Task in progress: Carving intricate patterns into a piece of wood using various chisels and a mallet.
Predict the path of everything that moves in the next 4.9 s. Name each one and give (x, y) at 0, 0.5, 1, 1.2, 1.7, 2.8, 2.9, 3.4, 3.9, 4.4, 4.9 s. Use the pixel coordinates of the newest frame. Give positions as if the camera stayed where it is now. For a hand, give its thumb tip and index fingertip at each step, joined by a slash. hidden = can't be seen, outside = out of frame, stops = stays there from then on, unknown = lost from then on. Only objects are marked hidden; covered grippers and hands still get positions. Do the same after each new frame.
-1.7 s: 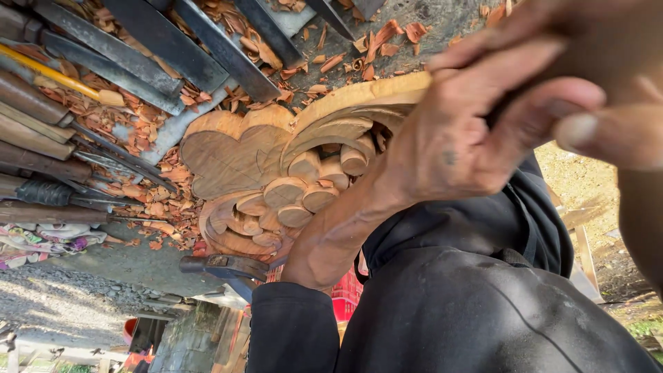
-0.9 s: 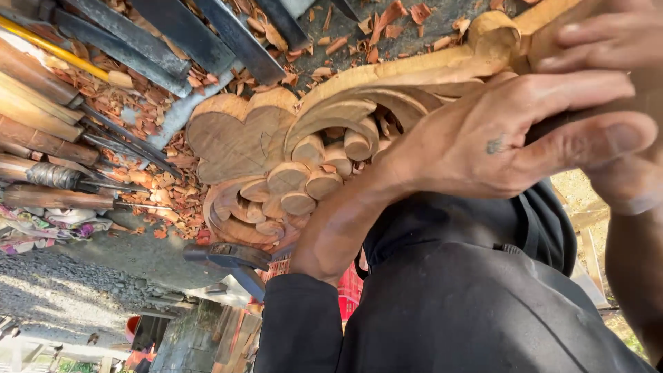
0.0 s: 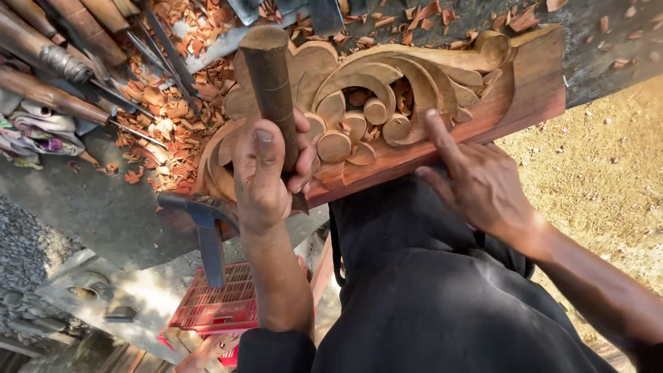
wide chisel with brown wooden handle: (278, 119) (246, 95) outside outside outside hidden hidden outside stops
left hand: (261, 125)/(302, 123) (262, 115)/(301, 115) (280, 239)/(293, 199) (223, 232)/(177, 185) outside (262, 177)/(222, 163) (260, 177)/(220, 164) (263, 190)/(219, 175) (251, 235)/(205, 218) outside unknown
right hand: (416, 180)/(424, 123) (409, 149)/(405, 87) (414, 162)/(405, 96) (416, 170)/(392, 106) (422, 146)/(416, 105) (451, 97)/(451, 59) (449, 91)/(448, 52) (384, 177)/(371, 139) (377, 155)/(388, 147) (384, 89)/(385, 57) outside

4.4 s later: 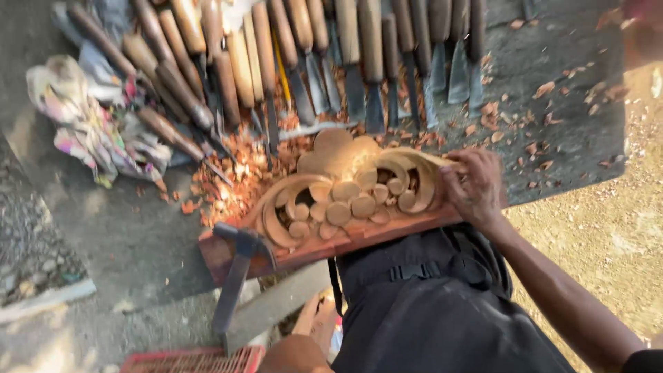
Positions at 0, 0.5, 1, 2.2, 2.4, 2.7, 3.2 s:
narrow gouge with dark handle: (391, 73) (391, 73) (433, 92) (398, 156) (400, 152) stops
left hand: (286, 338)/(283, 301) (444, 251)/(423, 175) (409, 349)/(402, 322) (384, 197)/(373, 179) (389, 196)/(377, 186) (402, 199)/(391, 195) (405, 197)/(394, 196)
right hand: (446, 168)/(452, 155) (415, 105)/(428, 61) (410, 107)/(420, 63) (453, 130)/(444, 130) (448, 131)/(419, 141) (446, 128)/(413, 155) (449, 134)/(421, 162)

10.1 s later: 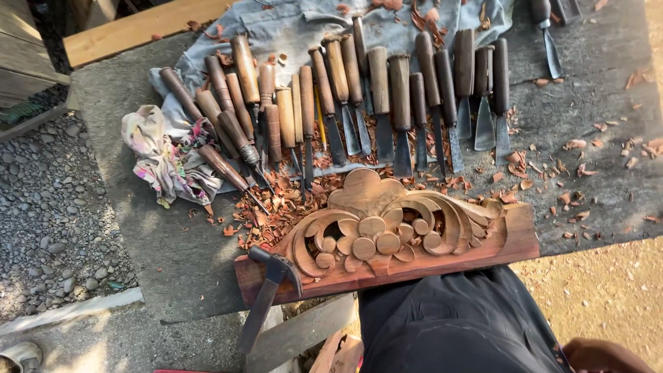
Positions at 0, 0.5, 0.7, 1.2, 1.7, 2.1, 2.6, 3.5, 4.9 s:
narrow gouge with dark handle: (418, 120) (418, 120) (418, 120) (418, 120) (418, 120) (396, 109) (489, 216) (409, 241) (409, 231)
left hand: (351, 360)/(344, 331) (420, 210)/(422, 200) (441, 227)/(433, 201) (444, 244)/(429, 225) (384, 128)/(385, 131) (391, 142)/(386, 142) (484, 245)/(470, 230) (428, 271)/(419, 257) (416, 240)/(412, 241)
right hand: outside (489, 196)/(486, 187) (478, 165)/(479, 160) (461, 176)/(460, 171) (462, 177)/(463, 173) (462, 174)/(462, 170) (493, 191)/(456, 192) (418, 266)/(391, 258) (409, 235)/(394, 241)

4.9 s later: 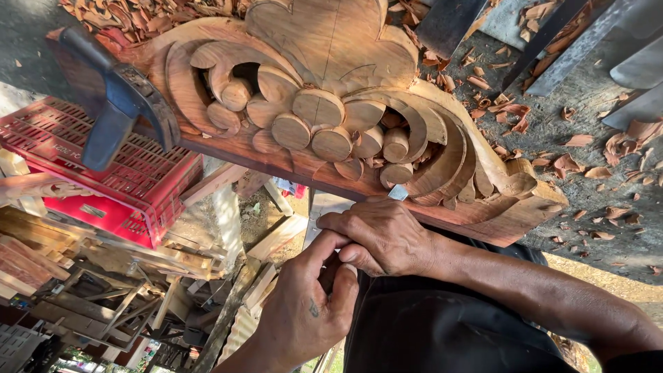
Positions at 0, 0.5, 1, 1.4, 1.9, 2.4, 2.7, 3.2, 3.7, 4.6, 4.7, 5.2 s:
narrow gouge with dark handle: (357, 238) (352, 238) (350, 225) (345, 223) (342, 235) (344, 225) (374, 246) (356, 241) (361, 231) (375, 224) (374, 225) (374, 230)
left hand: (348, 269)/(347, 255) (341, 265)/(346, 253) (335, 254)/(342, 248) (338, 251)/(337, 246) (312, 270)/(301, 267) (319, 277)/(305, 280) (341, 286)/(330, 293) (340, 265)/(346, 254) (344, 257)/(345, 250) (368, 255)/(363, 254) (372, 250)/(370, 250) (349, 249)/(352, 233)
right hand: (342, 259)/(326, 226) (336, 255)/(323, 220) (330, 252)/(322, 214) (321, 252)/(323, 224) (326, 241)/(332, 228) (334, 238)/(339, 229) (355, 273)/(352, 259) (355, 293)/(329, 251) (359, 286)/(333, 248) (354, 281)/(347, 231) (354, 282)/(346, 231) (354, 246)/(367, 230)

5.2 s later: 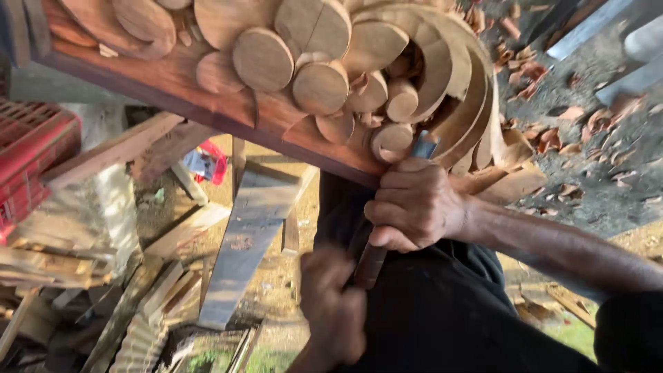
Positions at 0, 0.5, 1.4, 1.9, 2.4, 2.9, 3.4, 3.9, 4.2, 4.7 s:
narrow gouge with dark handle: (394, 212) (385, 219) (383, 223) (389, 217) (400, 203) (403, 195) (375, 228) (382, 213) (387, 209) (402, 195)
left hand: (383, 247)/(377, 223) (370, 255)/(365, 227) (365, 251)/(365, 232) (375, 245)/(377, 230) (394, 232)/(393, 233) (397, 228)/(397, 221) (351, 253)/(353, 243) (365, 239)/(364, 232) (368, 236)/(368, 228) (386, 229)/(385, 231)
right hand: (366, 236)/(374, 211) (371, 274)/(355, 212) (382, 286)/(352, 217) (380, 285)/(356, 214) (383, 271)/(368, 213) (381, 244)/(386, 219) (361, 288)/(341, 221) (363, 287)/(344, 208) (364, 290)/(348, 208) (361, 253)/(369, 208)

